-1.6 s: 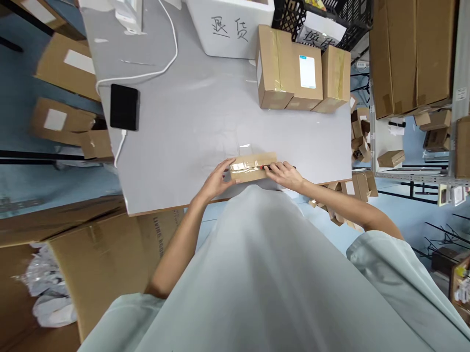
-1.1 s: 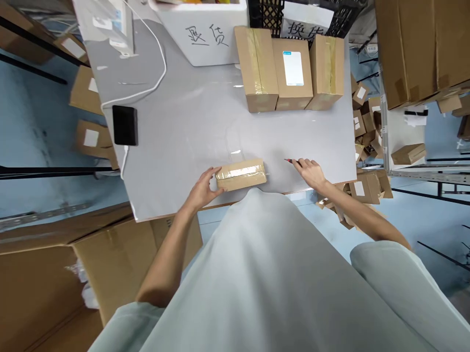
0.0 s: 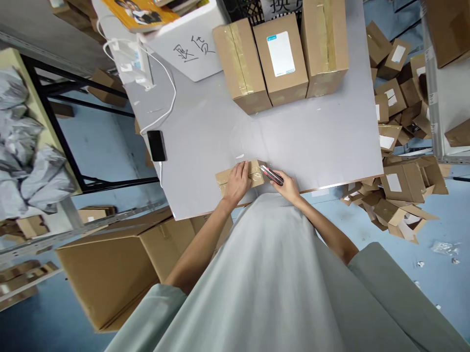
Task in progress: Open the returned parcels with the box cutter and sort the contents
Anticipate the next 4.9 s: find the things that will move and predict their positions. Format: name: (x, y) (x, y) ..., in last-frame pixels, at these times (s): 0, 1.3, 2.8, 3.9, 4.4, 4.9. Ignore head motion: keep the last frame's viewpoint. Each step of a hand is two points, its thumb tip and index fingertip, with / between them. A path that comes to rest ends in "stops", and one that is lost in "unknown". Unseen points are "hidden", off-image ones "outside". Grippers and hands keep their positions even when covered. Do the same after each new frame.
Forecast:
small taped cardboard box: (239, 177) (242, 178) (251, 182) (238, 173) (240, 171) (242, 172)
red and black box cutter: (271, 175) (281, 186) (281, 187) (272, 167) (268, 173) (271, 166)
left hand: (247, 178)/(249, 161) (249, 177)/(251, 162) (240, 175)/(235, 154) (246, 172)/(243, 154) (251, 170)/(246, 155) (256, 183)/(246, 152)
right hand: (272, 182)/(270, 172) (282, 193)/(279, 182) (274, 194)/(280, 192) (263, 173)/(269, 168) (265, 179)/(265, 167) (268, 171)/(268, 162)

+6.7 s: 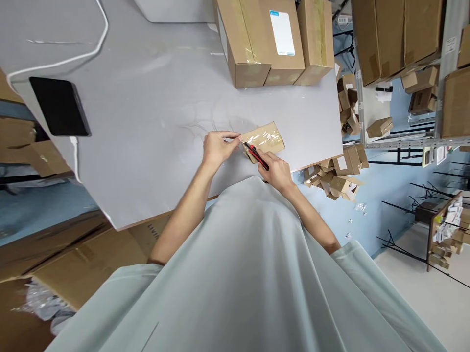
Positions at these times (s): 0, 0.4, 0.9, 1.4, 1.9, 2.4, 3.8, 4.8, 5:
small taped cardboard box: (262, 142) (263, 141) (266, 142) (265, 142) (268, 138) (271, 139) (268, 141) (268, 142) (272, 138)
red and black box cutter: (256, 155) (258, 152) (259, 161) (277, 164) (289, 147) (286, 141) (284, 139) (290, 154) (299, 149)
left hand: (245, 137)/(241, 137) (243, 137)/(242, 136) (245, 138)/(245, 137) (246, 138)/(246, 131) (280, 151)/(278, 131) (280, 153)/(278, 131) (276, 155)/(272, 132) (275, 156)/(270, 132) (272, 157)/(258, 121)
right hand: (261, 163)/(254, 147) (261, 159)/(254, 144) (264, 170)/(258, 154) (281, 171)/(277, 156) (292, 156)/(289, 143) (290, 153)/(285, 137) (290, 155)/(283, 138) (298, 167)/(292, 153) (300, 152)/(296, 150)

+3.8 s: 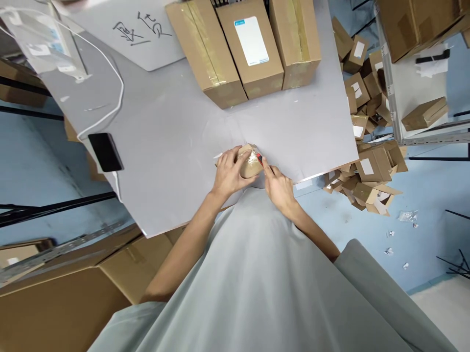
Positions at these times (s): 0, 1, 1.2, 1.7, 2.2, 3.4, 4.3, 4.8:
small taped cardboard box: (247, 162) (247, 163) (249, 159) (242, 165) (242, 168) (248, 148) (252, 145) (253, 147)
red and black box cutter: (261, 159) (272, 174) (286, 166) (274, 160) (288, 161) (251, 174) (243, 168) (240, 168)
left hand: (258, 176)/(251, 152) (258, 176)/(249, 151) (252, 180)/(227, 145) (243, 188)/(218, 156) (264, 174)/(258, 141) (232, 157)/(232, 153) (233, 154)/(233, 150) (233, 153)/(235, 154)
right hand: (269, 177)/(260, 158) (281, 189)/(276, 172) (285, 170)/(284, 167) (271, 160)/(272, 160) (284, 160)/(285, 162) (251, 178)/(249, 165) (251, 176)/(246, 161) (250, 177)/(245, 161)

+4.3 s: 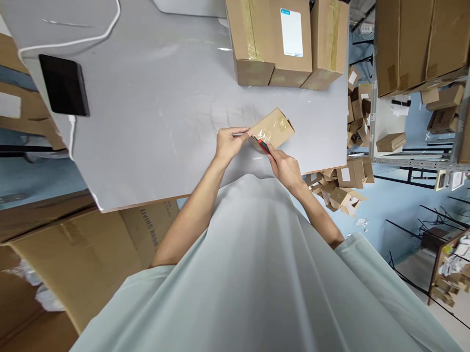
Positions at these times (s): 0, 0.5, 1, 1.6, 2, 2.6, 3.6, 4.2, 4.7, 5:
small taped cardboard box: (272, 129) (275, 131) (275, 130) (277, 131) (278, 131) (274, 136) (251, 149) (248, 148) (237, 151) (234, 151)
red and black box cutter: (265, 148) (263, 146) (262, 145) (269, 151) (283, 159) (303, 143) (295, 148) stops
left hand: (253, 133)/(252, 129) (256, 132)/(255, 134) (257, 131)/(254, 133) (259, 135)/(258, 134) (263, 136)/(260, 133) (268, 158)/(259, 121) (233, 162)/(243, 131) (221, 165)/(212, 135) (244, 159)/(241, 142) (248, 163)/(250, 153)
right hand: (270, 157)/(266, 142) (270, 157)/(265, 142) (273, 159)/(265, 143) (285, 165)/(273, 150) (294, 171)/(284, 158) (301, 145)/(297, 147) (265, 169)/(267, 155) (244, 165)/(230, 155) (263, 143)/(258, 132) (258, 148)/(250, 140)

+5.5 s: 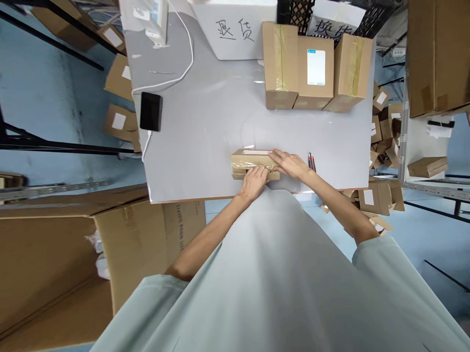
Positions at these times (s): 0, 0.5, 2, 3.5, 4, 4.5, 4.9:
small taped cardboard box: (256, 164) (255, 163) (255, 165) (255, 166) (272, 158) (276, 155) (322, 152)
small illustrated booklet: hidden hidden (261, 164) (233, 152) (216, 160) stops
translucent white wrapping sheet: hidden hidden (261, 162) (225, 152) (213, 160) stops
left hand: (266, 178)/(269, 175) (264, 177)/(269, 182) (238, 167)/(249, 153) (193, 175)/(193, 168) (211, 164)/(206, 166) (252, 150)/(247, 160) (299, 140)/(297, 141)
right hand: (275, 168)/(268, 155) (277, 156)/(272, 147) (284, 166)/(287, 154) (279, 163)/(283, 173) (294, 164)/(299, 171) (300, 162)/(301, 171) (345, 171)/(335, 175)

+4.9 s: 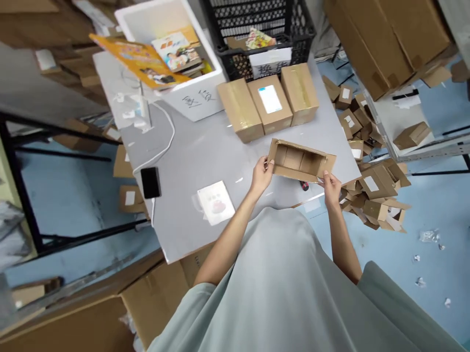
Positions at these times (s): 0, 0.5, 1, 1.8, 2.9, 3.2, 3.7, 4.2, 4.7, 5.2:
small taped cardboard box: (300, 161) (333, 163) (330, 162) stops
small illustrated booklet: (216, 202) (216, 202) (216, 202) (220, 204) (253, 191) (258, 188) (263, 190) (257, 188) (255, 180) (256, 190)
translucent white wrapping sheet: (213, 202) (213, 202) (213, 202) (214, 206) (235, 196) (228, 199) stops
left hand: (274, 159)/(274, 160) (318, 148)/(316, 145) (240, 189)/(238, 186) unknown
right hand: (325, 171)/(320, 176) (343, 180)/(335, 182) (297, 180)/(294, 177) (231, 205)/(232, 202) (257, 189)/(261, 190) (265, 186)/(270, 189) (270, 177)/(268, 184) (268, 175)/(265, 183) (254, 186)/(257, 183) (262, 184)/(263, 181)

